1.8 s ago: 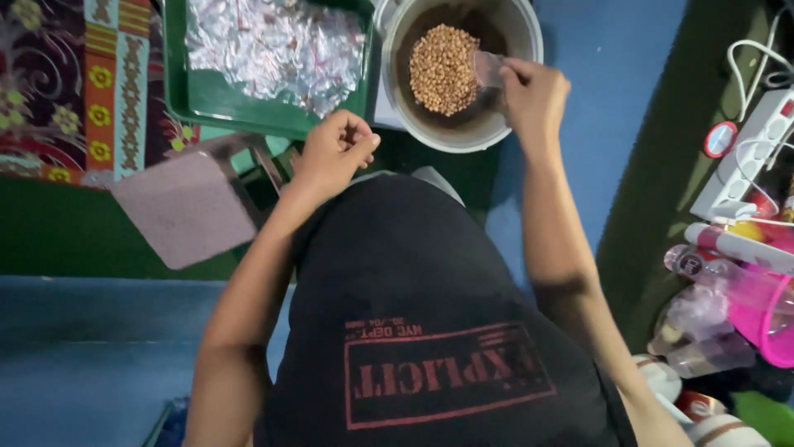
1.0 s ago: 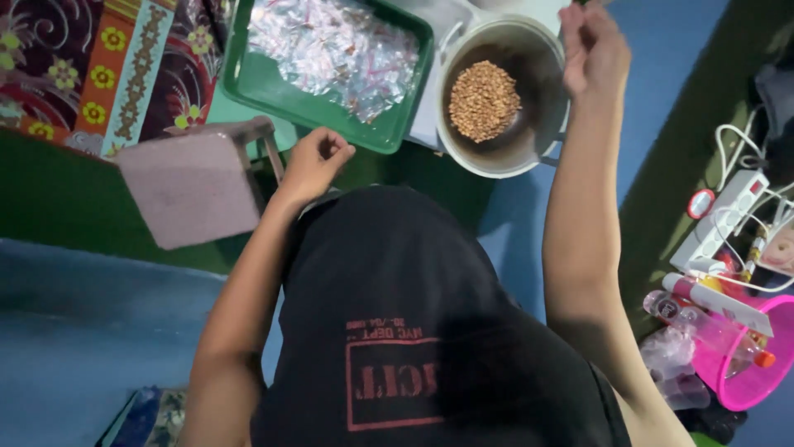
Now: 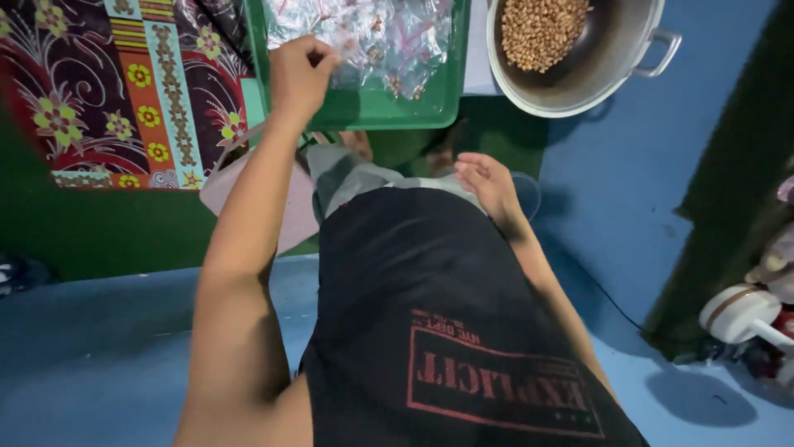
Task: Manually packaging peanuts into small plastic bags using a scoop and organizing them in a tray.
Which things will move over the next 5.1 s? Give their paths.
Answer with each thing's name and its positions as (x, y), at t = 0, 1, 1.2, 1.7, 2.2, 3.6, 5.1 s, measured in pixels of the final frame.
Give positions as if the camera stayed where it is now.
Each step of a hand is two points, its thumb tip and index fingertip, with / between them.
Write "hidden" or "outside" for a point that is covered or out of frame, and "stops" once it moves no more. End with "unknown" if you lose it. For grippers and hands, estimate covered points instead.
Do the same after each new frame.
small clear plastic bag: (344, 55) (511, 141) (519, 130) (486, 149) (397, 140) outside hidden
left hand: (333, 59)/(331, 59) (479, 156)/(503, 132) (503, 152)/(497, 150) (476, 138)/(473, 143) (381, 149)/(376, 147) (409, 159)/(406, 156) (258, 62)/(244, 51)
right hand: (465, 168)/(460, 158) (523, 147)/(525, 138) (529, 147)/(542, 131) (495, 143)/(497, 138) (421, 138)/(417, 120) outside (429, 131)/(428, 116)

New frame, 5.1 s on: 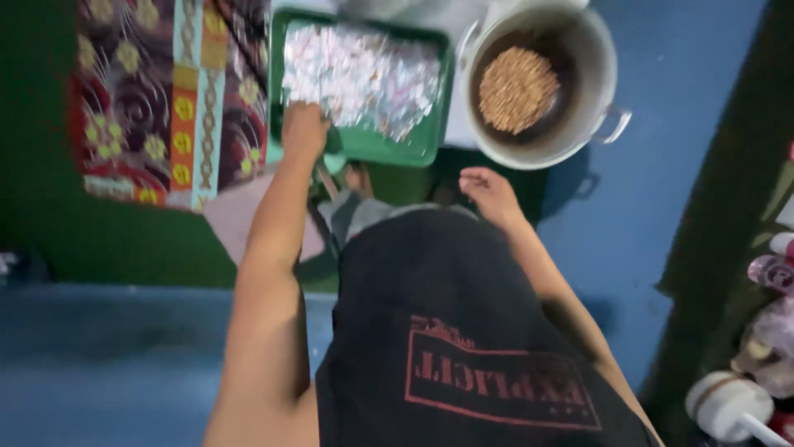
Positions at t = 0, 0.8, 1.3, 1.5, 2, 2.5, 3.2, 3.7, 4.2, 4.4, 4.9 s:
small clear plastic bag: hidden (427, 187) (375, 184) (376, 191) (464, 189) (530, 200) (590, 157) (608, 86) hidden hidden hidden
left hand: (328, 126)/(319, 118) (417, 200)/(415, 189) (353, 193)/(359, 185) (364, 196)/(366, 192) (456, 194)/(454, 196) (526, 212)/(520, 211) (508, 190)/(500, 189) (451, 188)/(447, 183) (368, 194)/(364, 190) (350, 173)/(346, 169) (338, 100)/(336, 79)
right hand: (462, 187)/(461, 175) (436, 195)/(429, 186) (394, 189)/(397, 163) (388, 199)/(392, 188) (476, 198)/(466, 195) (544, 215)/(549, 190) (616, 157)/(609, 162) (635, 78)/(636, 66) outside (559, 9)/(549, 11) (484, 206)/(483, 200)

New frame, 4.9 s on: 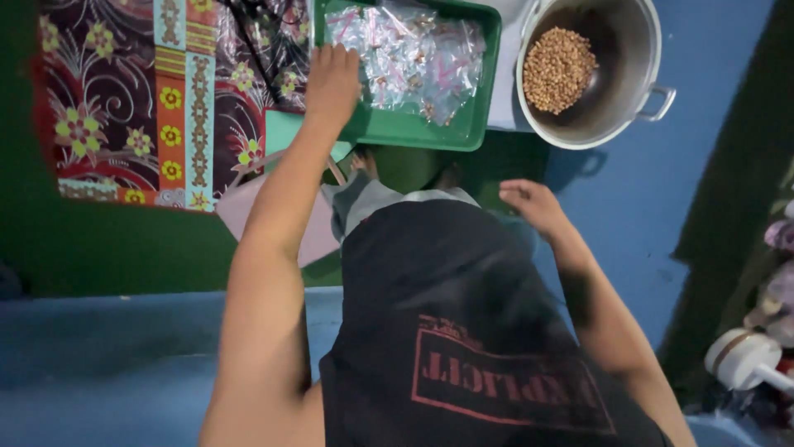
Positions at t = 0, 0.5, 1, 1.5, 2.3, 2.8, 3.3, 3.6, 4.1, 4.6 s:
small clear plastic bag: hidden (374, 68) (431, 122) (503, 164) (505, 165) (472, 156) (558, 134) (587, 62) (600, 43) hidden
left hand: (350, 81)/(348, 58) (364, 74)/(361, 73) (412, 115)/(416, 107) (484, 172)/(507, 156) (498, 167)/(490, 172) (454, 160)/(455, 157) (407, 158)/(406, 149) (409, 174)/(410, 168) (383, 157)/(382, 153) (370, 130)/(366, 127)
right hand: (505, 195)/(502, 188) (486, 200)/(483, 194) (434, 157)/(439, 120) (500, 174)/(502, 165) (515, 175)/(516, 175) (491, 168)/(485, 136) (604, 133)/(600, 139) (612, 77)/(620, 67) (634, 43)/(638, 32) outside

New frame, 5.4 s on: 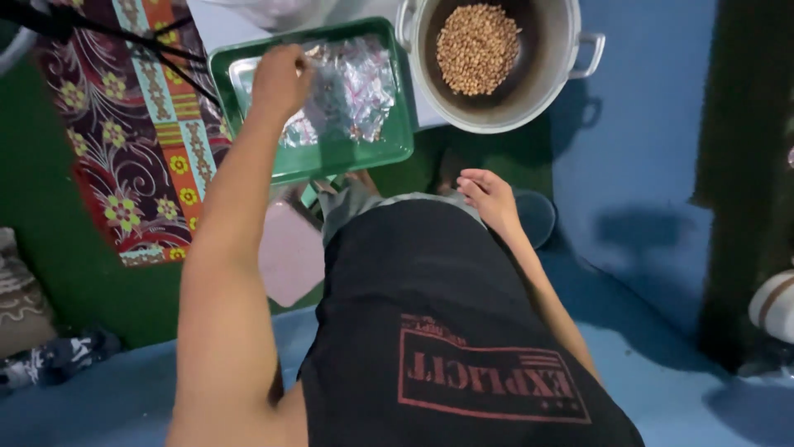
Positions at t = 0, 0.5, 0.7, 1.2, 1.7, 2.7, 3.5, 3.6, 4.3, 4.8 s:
small clear plastic bag: (318, 62) (401, 178) (395, 192) (375, 213) (388, 220) (376, 204) (399, 216) (399, 215) (468, 37) (481, 26)
left hand: (307, 72)/(302, 71) (402, 168)/(387, 163) (389, 198)/(370, 202) (369, 231)/(359, 204) (379, 224)/(378, 218) (376, 201)/(383, 204) (376, 220)/(374, 217) (379, 220)/(380, 216) (359, 233)/(357, 223) (336, 233)/(333, 223)
right hand: (465, 183)/(463, 176) (405, 185)/(406, 170) (404, 201)/(405, 177) (392, 221)/(383, 199) (394, 221)/(400, 205) (384, 206)/(386, 204) (410, 204)/(397, 190) (415, 203)/(412, 198) (488, 26)/(488, 15) (512, 19)/(503, 6)

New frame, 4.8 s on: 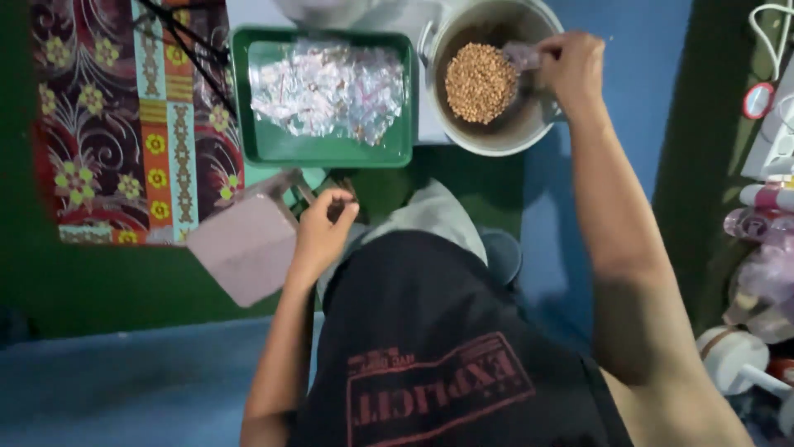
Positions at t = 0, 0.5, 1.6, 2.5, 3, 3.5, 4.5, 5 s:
small clear plastic bag: (521, 56) (505, 88) hidden hidden hidden hidden hidden hidden
bunch of clear plastic bags: hidden hidden outside hidden hidden (349, 46) (269, 117) (269, 117)
left hand: (352, 211)/(350, 202) (357, 209)/(354, 201) (288, 33)/(287, 21) unknown
right hand: (549, 56)/(543, 44) (528, 81)/(522, 63) outside (448, 289)/(457, 283) (459, 242)/(463, 237) (473, 216)/(476, 211) (455, 222)/(458, 215) (362, 163)/(368, 138)

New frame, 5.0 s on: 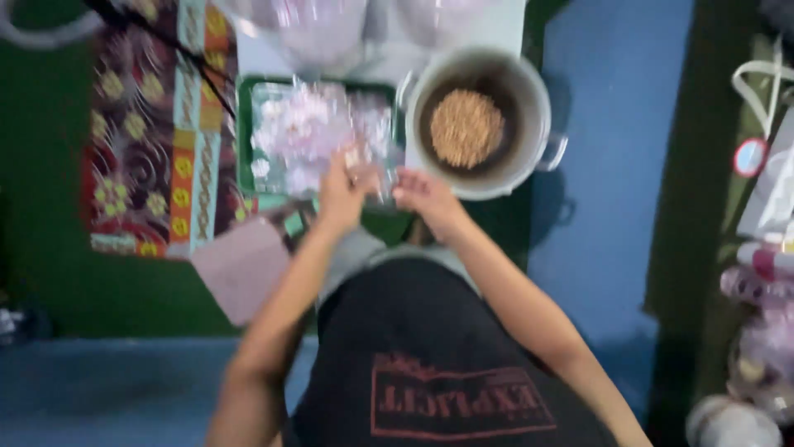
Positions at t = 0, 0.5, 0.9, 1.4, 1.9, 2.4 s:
small clear plastic bag: (377, 178) (389, 185) (396, 226) (388, 220) (382, 224) (392, 227)
left hand: (379, 182)/(357, 149) (347, 172)/(350, 166) (390, 232)/(391, 229) (373, 219)/(373, 214) (378, 230)/(378, 224) (388, 235)/(384, 234)
right hand: (390, 194)/(395, 173) (403, 189)/(409, 186) (402, 232)/(402, 225) (407, 233)/(404, 218) (390, 233)/(393, 225) (398, 233)/(395, 234)

